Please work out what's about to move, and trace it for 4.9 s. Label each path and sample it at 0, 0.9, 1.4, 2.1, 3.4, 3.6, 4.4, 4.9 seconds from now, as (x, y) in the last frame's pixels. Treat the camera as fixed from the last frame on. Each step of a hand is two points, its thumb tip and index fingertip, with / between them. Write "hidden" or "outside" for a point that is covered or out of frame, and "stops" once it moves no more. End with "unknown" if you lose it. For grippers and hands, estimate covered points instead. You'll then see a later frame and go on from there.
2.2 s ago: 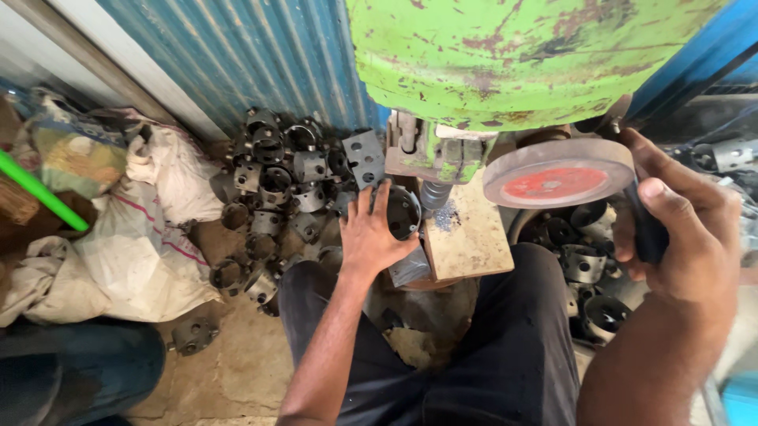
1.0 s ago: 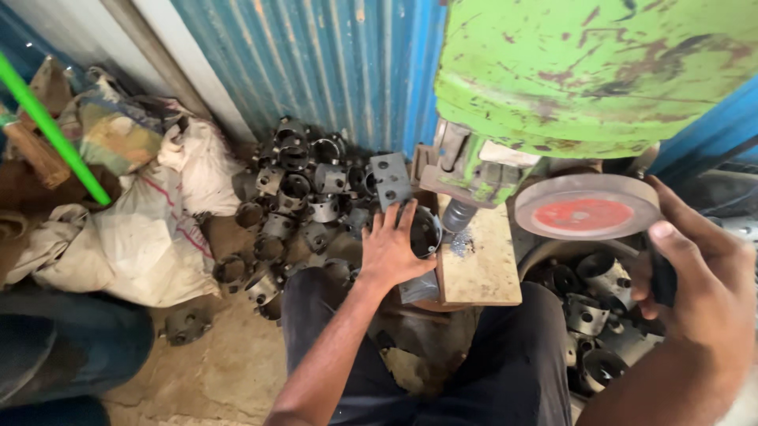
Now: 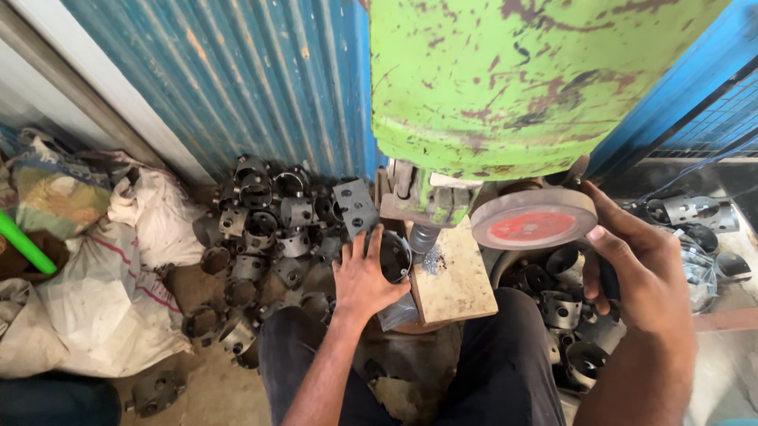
right hand: (595, 231)/(585, 191) (566, 214)/(543, 222) (561, 223)/(539, 232) (560, 219)/(544, 224) (557, 215)/(543, 221) (557, 216)/(543, 222) (559, 217)/(543, 224) (557, 216)/(542, 217)

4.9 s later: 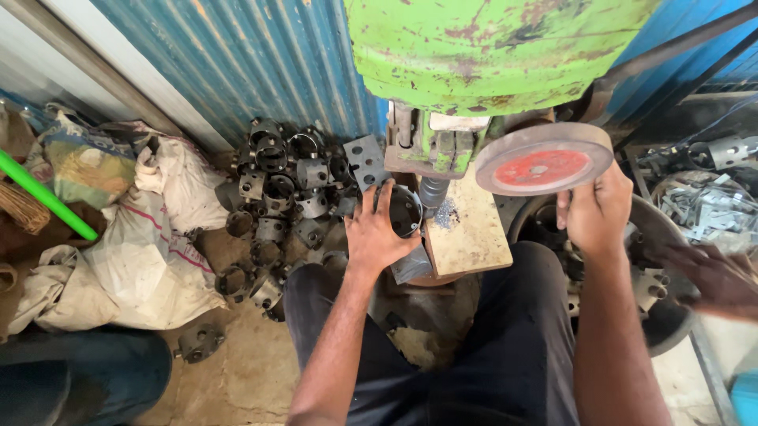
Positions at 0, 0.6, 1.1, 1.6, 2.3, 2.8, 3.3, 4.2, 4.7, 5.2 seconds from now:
drill press feed lever with black grips: (597, 101) (603, 106) (602, 106) (607, 103) (609, 98) (609, 100) (602, 107) (614, 114) (607, 116) (604, 112)
right hand: (581, 163)/(564, 165) (642, 150)/(644, 114) (619, 168)/(608, 120) (622, 165)/(605, 134) (619, 162)/(603, 123) (609, 163)/(597, 141) (583, 167)/(572, 181) (587, 177)/(575, 195) (585, 176)/(574, 193) (585, 174)/(574, 186)

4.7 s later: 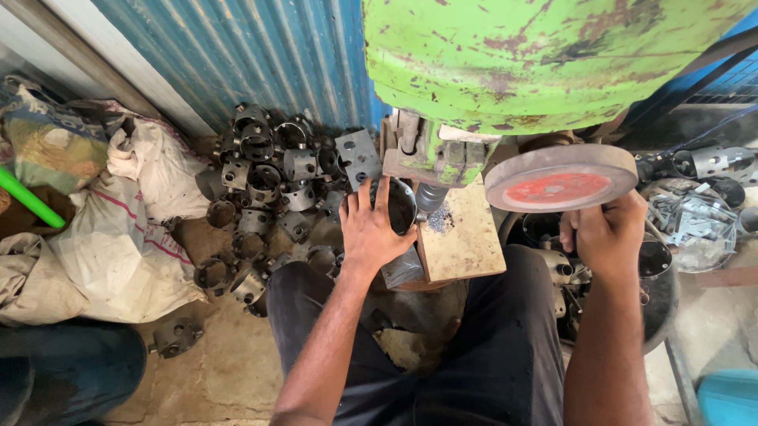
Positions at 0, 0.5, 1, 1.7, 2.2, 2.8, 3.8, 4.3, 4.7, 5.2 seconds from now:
drill press feed lever with black grips: (610, 124) (607, 120) (603, 122) (607, 120) (610, 115) (611, 110) (611, 116) (610, 115) (611, 109) (613, 108)
right hand: (583, 184)/(571, 201) (583, 183)/(571, 194) (599, 186)/(597, 144) (586, 182)/(566, 199) (586, 182)/(571, 196) (588, 173)/(567, 190) (658, 177)/(657, 128) (633, 168)/(625, 139) (612, 172)/(608, 125) (622, 170)/(610, 130)

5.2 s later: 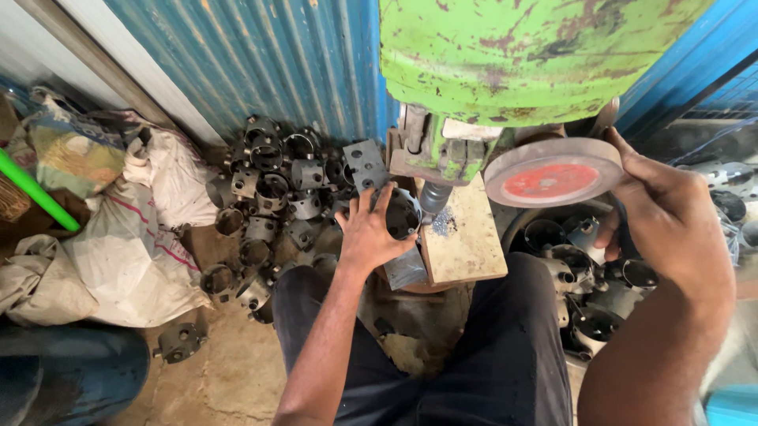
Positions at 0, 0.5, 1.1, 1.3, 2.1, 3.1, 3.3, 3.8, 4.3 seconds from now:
right hand: (617, 177)/(604, 139) (584, 187)/(572, 191) (616, 178)/(602, 140) (620, 181)/(597, 154) (589, 188)/(569, 199) (592, 178)/(576, 194) (594, 187)/(580, 198) (620, 177)/(595, 181) (594, 179)/(579, 204)

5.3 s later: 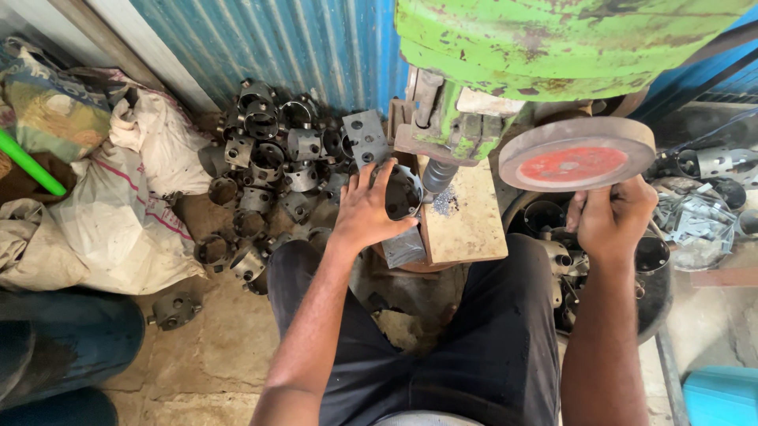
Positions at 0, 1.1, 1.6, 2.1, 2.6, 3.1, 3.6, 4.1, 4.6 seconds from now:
perforated metal collar: (400, 193) (401, 192) (400, 190) (398, 190) (400, 187) (305, 205) hidden hidden hidden
drill press feed lever with black grips: (628, 104) (628, 102) (623, 100) (608, 96) (611, 91) (614, 104) (617, 119) (569, 114) (560, 113)
left hand: (412, 225)/(391, 160) (409, 220)/(390, 158) (408, 220)/(391, 158) (408, 217)/(392, 153) (414, 214)/(396, 147) (297, 178)/(284, 181) (343, 231)/(334, 223) (537, 269)/(536, 184) (543, 305)/(550, 219)
right hand: (599, 168)/(586, 186) (598, 165)/(584, 184) (595, 167)/(579, 181) (583, 164)/(565, 171) (610, 169)/(609, 148) (703, 209)/(659, 176) (665, 214)/(653, 201) (589, 328)/(631, 299) (560, 265)/(583, 262)

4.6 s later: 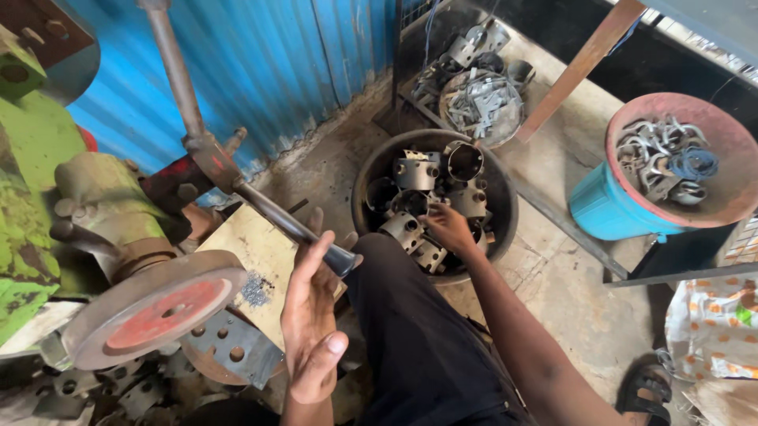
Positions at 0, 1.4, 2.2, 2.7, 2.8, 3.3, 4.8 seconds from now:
drill press feed lever with black grips: (225, 172) (233, 169) (224, 172) (237, 161) (239, 162) (228, 164) (247, 151)
metal collar with a rod through it: (417, 211) (460, 215) (440, 242) (468, 231) (480, 231) (515, 321) (522, 319)
left hand: (338, 333)/(320, 235) (339, 312)/(334, 223) (335, 316)/(329, 225) (347, 305)/(344, 220) (346, 304)/(344, 220) (342, 314)/(340, 227) (355, 288)/(353, 208)
right hand: (408, 212)/(424, 192) (470, 257)/(453, 241) (454, 279)/(441, 274) (486, 261)/(478, 256) (498, 259)/(492, 252) (515, 318)/(517, 313) (469, 284)/(456, 256)

